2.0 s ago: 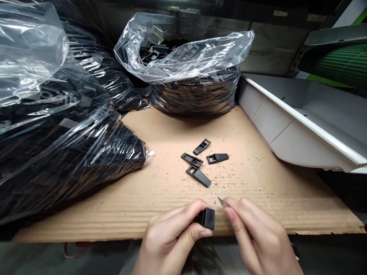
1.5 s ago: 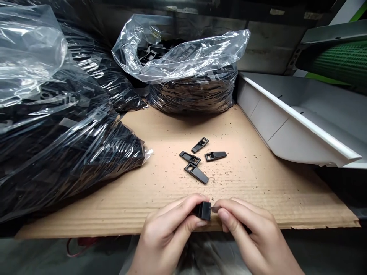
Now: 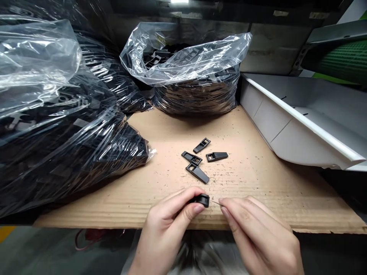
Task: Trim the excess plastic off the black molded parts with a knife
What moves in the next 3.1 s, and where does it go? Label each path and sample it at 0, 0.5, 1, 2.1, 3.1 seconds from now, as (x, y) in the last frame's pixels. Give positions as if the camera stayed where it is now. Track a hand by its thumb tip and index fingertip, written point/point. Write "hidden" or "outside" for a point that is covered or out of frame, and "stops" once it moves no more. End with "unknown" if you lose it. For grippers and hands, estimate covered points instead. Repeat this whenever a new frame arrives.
utility knife: (219, 203) (220, 209) (217, 235) (225, 219) (217, 204)
black molded clip: (201, 200) (202, 206) (205, 215) (213, 224) (204, 198)
left hand: (201, 204)/(206, 196) (198, 211)/(207, 200) (200, 217)/(213, 210) (206, 228)/(218, 215) (202, 206)/(206, 190)
right hand: (229, 214)/(219, 208) (224, 213)/(216, 222) (215, 233)/(218, 259) (223, 218)/(228, 240) (222, 219)/(209, 205)

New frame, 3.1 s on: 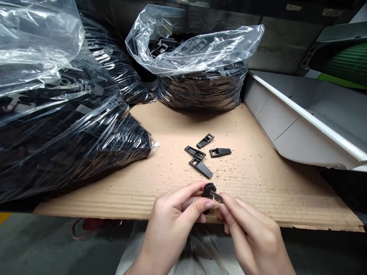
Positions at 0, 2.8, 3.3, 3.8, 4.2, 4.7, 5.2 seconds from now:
utility knife: (218, 199) (237, 161) (237, 161) (237, 161) (232, 162) (228, 193) (221, 196)
black molded clip: (194, 153) (194, 153) (194, 153) (194, 153) (196, 155) (199, 184) (204, 186)
black molding with sprue stem: hidden outside outside (321, 119) stops
right hand: (226, 213)/(213, 199) outside outside (343, 128)/(329, 124) (241, 168)/(238, 168) (239, 207)/(227, 187) (231, 203)/(218, 190)

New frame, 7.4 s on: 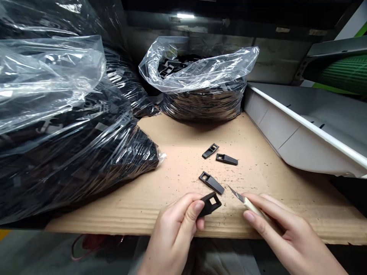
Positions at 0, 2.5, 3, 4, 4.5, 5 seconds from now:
utility knife: (249, 204) outside (247, 203) (238, 214) (238, 220) (238, 227)
black molded clip: (209, 204) hidden hidden (213, 201) (215, 215) (213, 214)
right hand: (249, 217)/(238, 202) outside (230, 214)/(230, 206) (243, 224)/(231, 209) unknown

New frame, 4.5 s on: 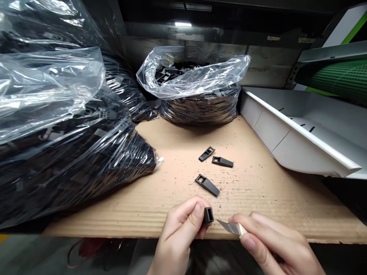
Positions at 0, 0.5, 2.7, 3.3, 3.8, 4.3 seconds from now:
utility knife: (230, 220) (230, 227) hidden hidden (234, 200) (229, 225)
black molded clip: (207, 185) (207, 185) (210, 189) (208, 204) (212, 209) (208, 219)
left hand: (204, 198)/(208, 231) (204, 198)/(201, 233) (210, 196)/(215, 193) (209, 200)/(215, 213) (208, 205)/(218, 220) (205, 204)/(208, 231)

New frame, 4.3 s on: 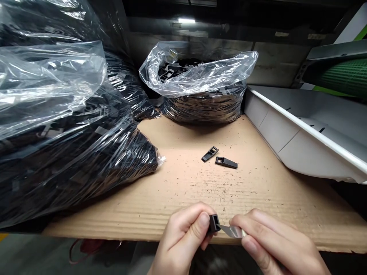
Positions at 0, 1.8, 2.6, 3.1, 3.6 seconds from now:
utility knife: (236, 231) (237, 227) (254, 227) (257, 236) hidden
black molded clip: (214, 224) (216, 215) (206, 198) (222, 210) (210, 217)
left hand: (210, 208)/(213, 237) (207, 213)/(223, 216) (206, 191)/(218, 189) (217, 204)/(225, 198) (218, 224)/(222, 210)
right hand: (246, 239)/(231, 235) (246, 236)/(234, 222) (243, 229)/(239, 229) (232, 232)/(226, 221) unknown

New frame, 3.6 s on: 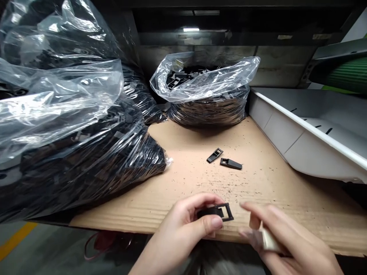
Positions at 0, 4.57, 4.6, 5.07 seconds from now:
utility knife: hidden (250, 184) (248, 183) (235, 204)
black molded clip: (216, 213) (214, 200) (213, 202) (215, 204)
left hand: (223, 220)/(227, 206) (213, 201)/(210, 200) (215, 201)/(213, 200) (212, 208)/(218, 203)

